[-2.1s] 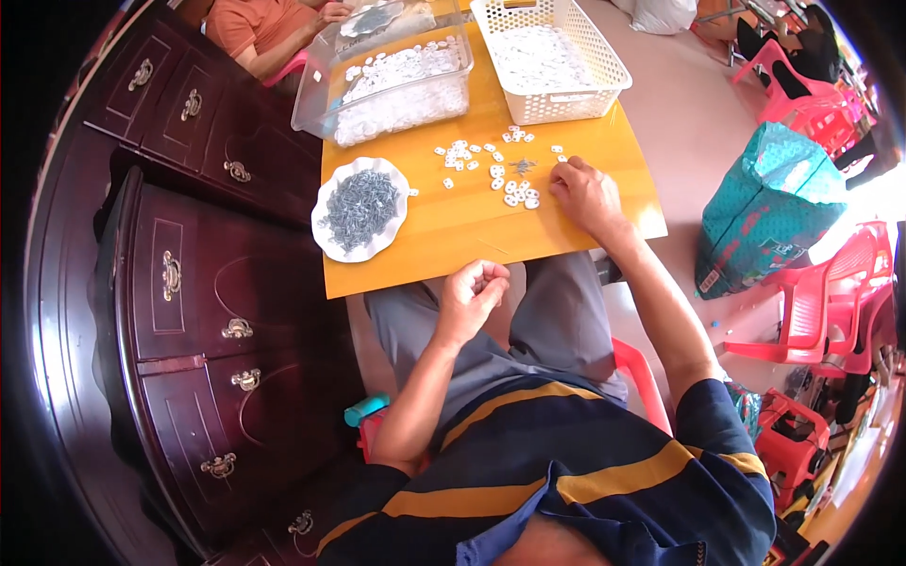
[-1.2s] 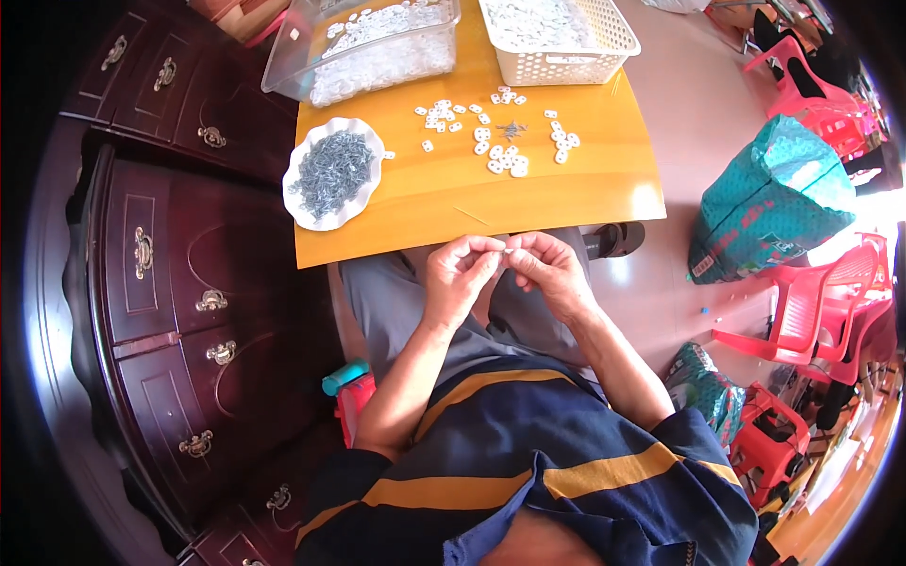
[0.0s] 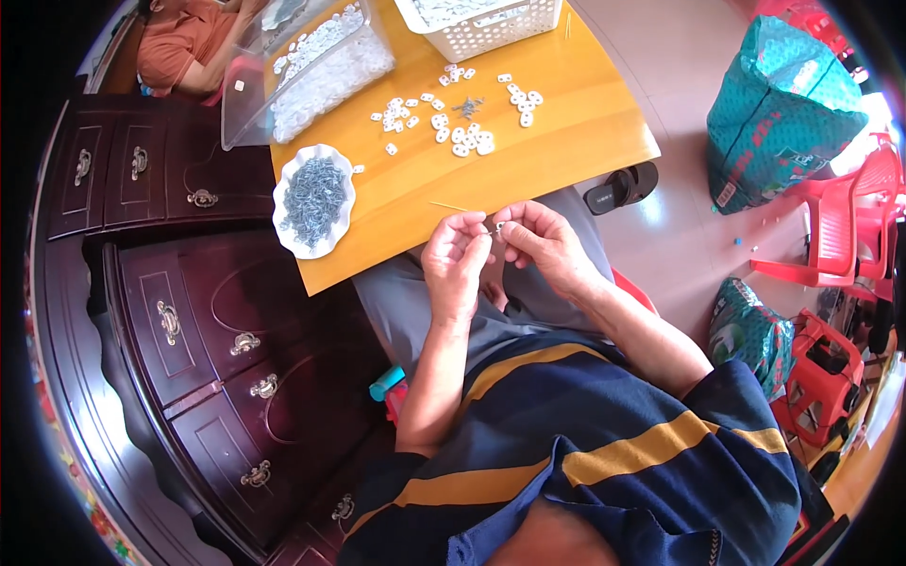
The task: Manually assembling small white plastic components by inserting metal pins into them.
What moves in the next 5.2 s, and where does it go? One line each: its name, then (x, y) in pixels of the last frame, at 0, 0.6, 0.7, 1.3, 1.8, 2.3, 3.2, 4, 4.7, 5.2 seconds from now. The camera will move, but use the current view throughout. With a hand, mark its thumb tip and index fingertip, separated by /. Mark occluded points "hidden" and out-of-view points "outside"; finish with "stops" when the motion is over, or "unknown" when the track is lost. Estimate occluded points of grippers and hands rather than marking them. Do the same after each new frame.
small white plastic insert: (500, 229) (495, 236) (495, 237) (494, 237) (503, 217) (507, 212) (507, 214) (506, 217) (504, 219) hidden
white oval two-hole plastic piece: hidden hidden hidden hidden hidden (454, 158) (482, 210) (493, 213) (498, 218) (505, 219)
small metal pin: (493, 232) (491, 237) (491, 239) (491, 238) (495, 217) (500, 213) (498, 214) (500, 217) hidden hidden
left hand: (485, 233)/(479, 216) (487, 239)/(482, 214) (487, 239)/(483, 214) (490, 238)/(490, 212) (449, 184)/(447, 160) (461, 163)/(455, 151) (485, 216)/(484, 201) (493, 221)/(494, 203) (497, 225)/(498, 209) (515, 231)/(508, 195)
right hand: (504, 226)/(495, 221) (500, 236)/(495, 230) (500, 238)/(495, 232) (499, 237)/(493, 232) (507, 219)/(502, 210) (512, 214)/(507, 205) (513, 215)/(507, 209) (509, 218)/(505, 211) stops

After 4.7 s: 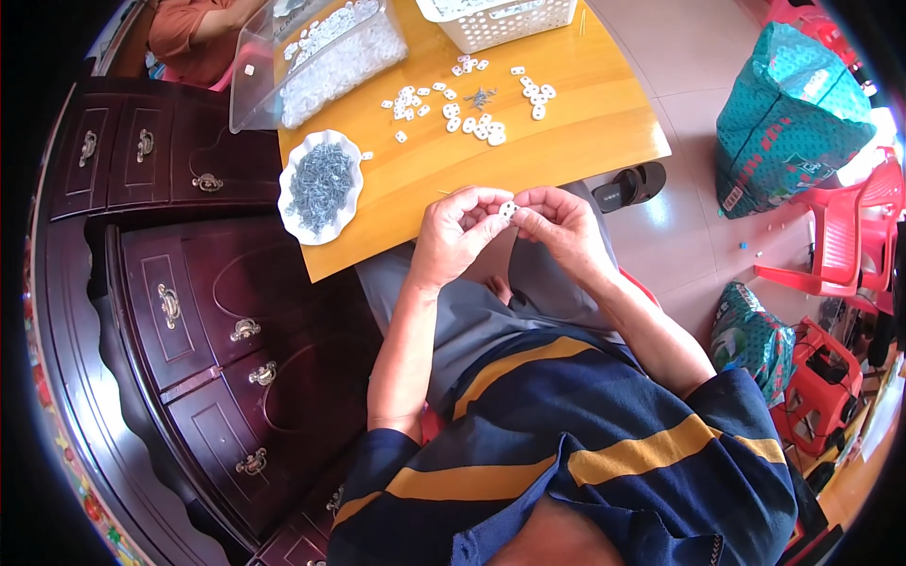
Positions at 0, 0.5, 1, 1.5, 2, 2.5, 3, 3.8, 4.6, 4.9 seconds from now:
white oval two-hole plastic piece: (507, 209) (513, 211) (510, 215) (515, 217) (522, 207) (596, 133) (589, 128) stops
left hand: (505, 216)/(507, 200) (523, 223)/(517, 187) (524, 225)/(519, 195) (523, 221)/(520, 199) (535, 219)/(525, 187) (514, 171)/(502, 140) (511, 150)/(508, 144) (488, 167)/(485, 165) (503, 117)/(491, 97) (514, 110)/(501, 88)
right hand: (519, 211)/(514, 206) (521, 205)/(510, 208) (522, 206)/(507, 216) (526, 206)/(513, 218) (534, 197)/(521, 207) (607, 127)/(613, 135) (602, 130)/(608, 134) (507, 143)/(508, 134) (560, 162)/(567, 160) (559, 164)/(565, 162)

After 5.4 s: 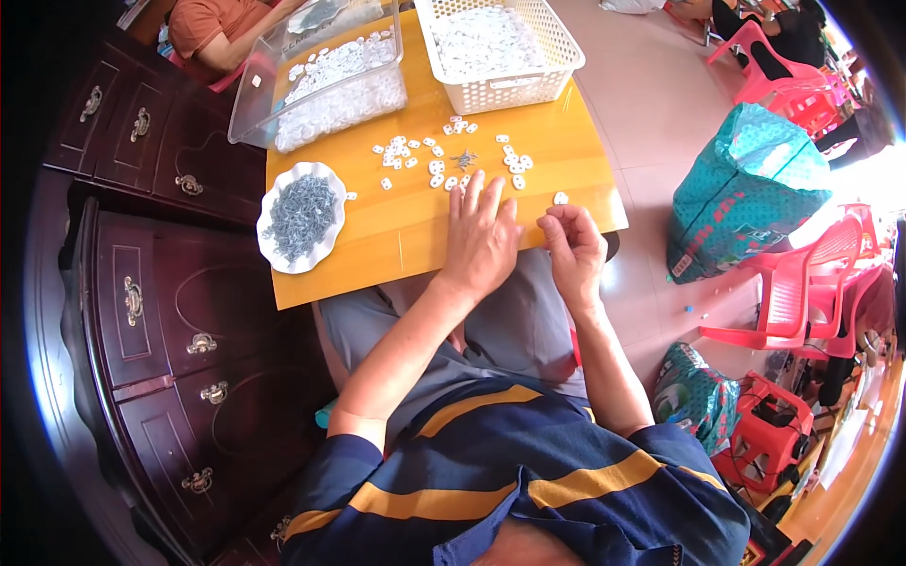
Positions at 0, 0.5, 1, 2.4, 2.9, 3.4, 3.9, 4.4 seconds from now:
small white plastic insert: hidden (537, 223) (525, 228) (501, 247) (513, 231) (500, 230) (505, 223) (515, 220)
white oval two-hole plastic piece: (477, 230) (477, 229) (477, 228) hidden (473, 231) (464, 231) (496, 254) hidden
left hand: (517, 228)/(511, 201) (502, 258)/(505, 239) (493, 248)/(494, 245) (492, 246)/(494, 229) (458, 241)/(454, 218) (463, 234)/(461, 230) (491, 250)/(491, 252) (527, 280)/(529, 263)
right hand: (543, 220)/(547, 216) (541, 220)/(541, 212) (529, 228)/(527, 219) (505, 245)/(509, 243) (516, 231)/(520, 226) (506, 229)/(509, 227) (513, 219)/(515, 216) (527, 216)/(525, 216)

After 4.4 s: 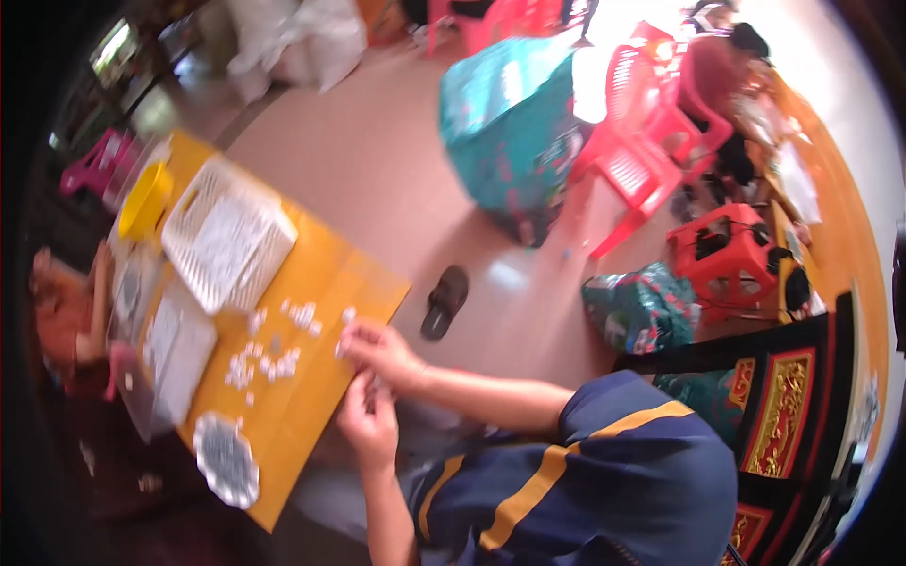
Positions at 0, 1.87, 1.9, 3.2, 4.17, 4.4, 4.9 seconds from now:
small white plastic insert: (340, 350) (348, 380) (348, 380) hidden hidden hidden hidden
white oval two-hole plastic piece: hidden (337, 382) (337, 383) (345, 380) (341, 368) (340, 350) (351, 319)
left hand: (384, 382)/(375, 369) (341, 385)/(335, 376) (341, 385)/(335, 376) (354, 380)/(341, 368) (350, 371)/(340, 364) (348, 351)/(340, 344) (285, 344)/(284, 341)
right hand: (344, 340)/(345, 340) (346, 374)/(346, 369) (345, 374)/(346, 369) (346, 363)/(348, 360) (351, 349)/(354, 347) (360, 324)/(360, 321) (355, 334)/(356, 332)

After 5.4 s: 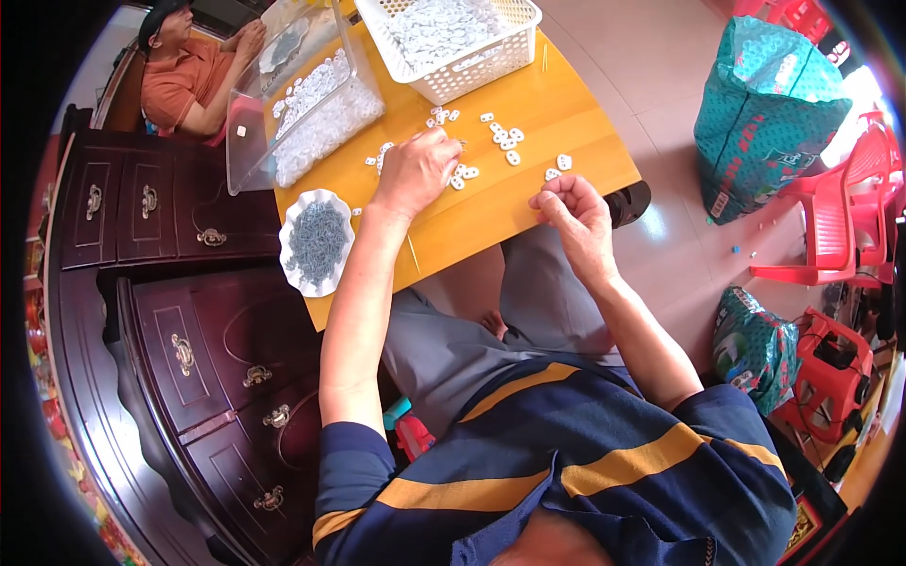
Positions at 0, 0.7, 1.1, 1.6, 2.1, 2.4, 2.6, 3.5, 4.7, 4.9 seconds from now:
left hand: (455, 157)/(453, 159) (459, 153)/(455, 151) (517, 228)/(513, 229) (503, 240)/(504, 236) (487, 246)/(486, 246) (483, 250)/(484, 254) (472, 247)/(479, 256) (466, 259)/(470, 272) stops
right hand: (543, 194)/(544, 191) (540, 196)/(541, 196) (528, 211)/(519, 228) (517, 226)/(512, 239) (506, 238)/(506, 244) (498, 243)/(498, 249) (486, 241)/(489, 247) (462, 150)/(466, 144) (468, 161)/(476, 153) (497, 187)/(505, 184)

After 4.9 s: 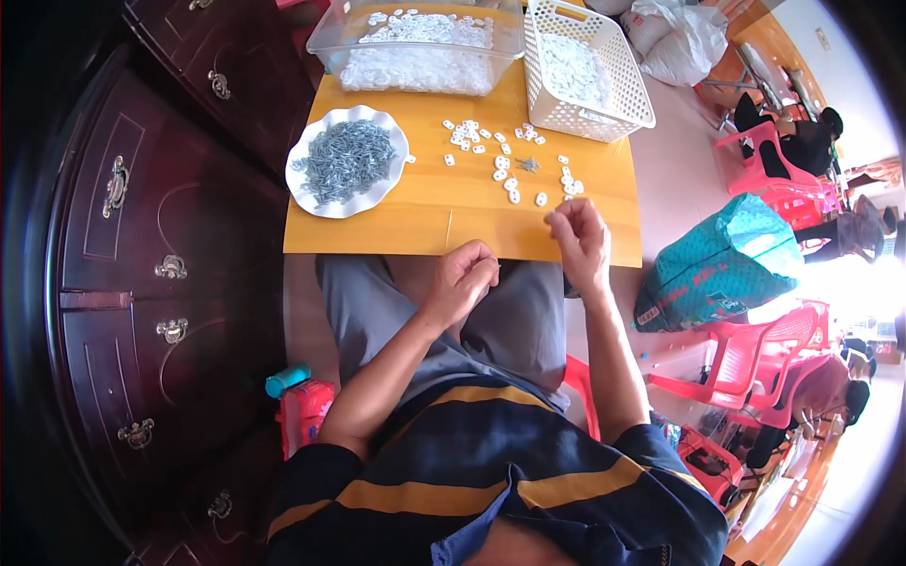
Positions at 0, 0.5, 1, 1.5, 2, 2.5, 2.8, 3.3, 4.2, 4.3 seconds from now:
small white plastic insert: (548, 219) (533, 268) (526, 273) (524, 276) (531, 268) (537, 263) (537, 263) (536, 263) (528, 268) (528, 269)
white oval two-hole plastic piece: (510, 185) (510, 185) (510, 185) (510, 185) (510, 185) (493, 199) (488, 198) (500, 217) (522, 252) (523, 253)
left hand: (493, 263)/(493, 273) (516, 260)/(511, 265) (517, 266)/(516, 267) (520, 272)/(517, 271) (507, 220)/(511, 211) (491, 213)/(496, 194) (492, 203)/(488, 192) (498, 220)/(495, 212) (521, 249)/(524, 243) (521, 250)/(525, 245)
right hand: (552, 215)/(557, 217) (538, 268)/(531, 259) (532, 272)/(534, 266) (528, 276)/(537, 274) (536, 267)/(544, 265) (543, 261)/(550, 263) (543, 261)/(549, 260) (540, 263)/(546, 262) (533, 268)/(539, 267) (533, 268)/(540, 267)

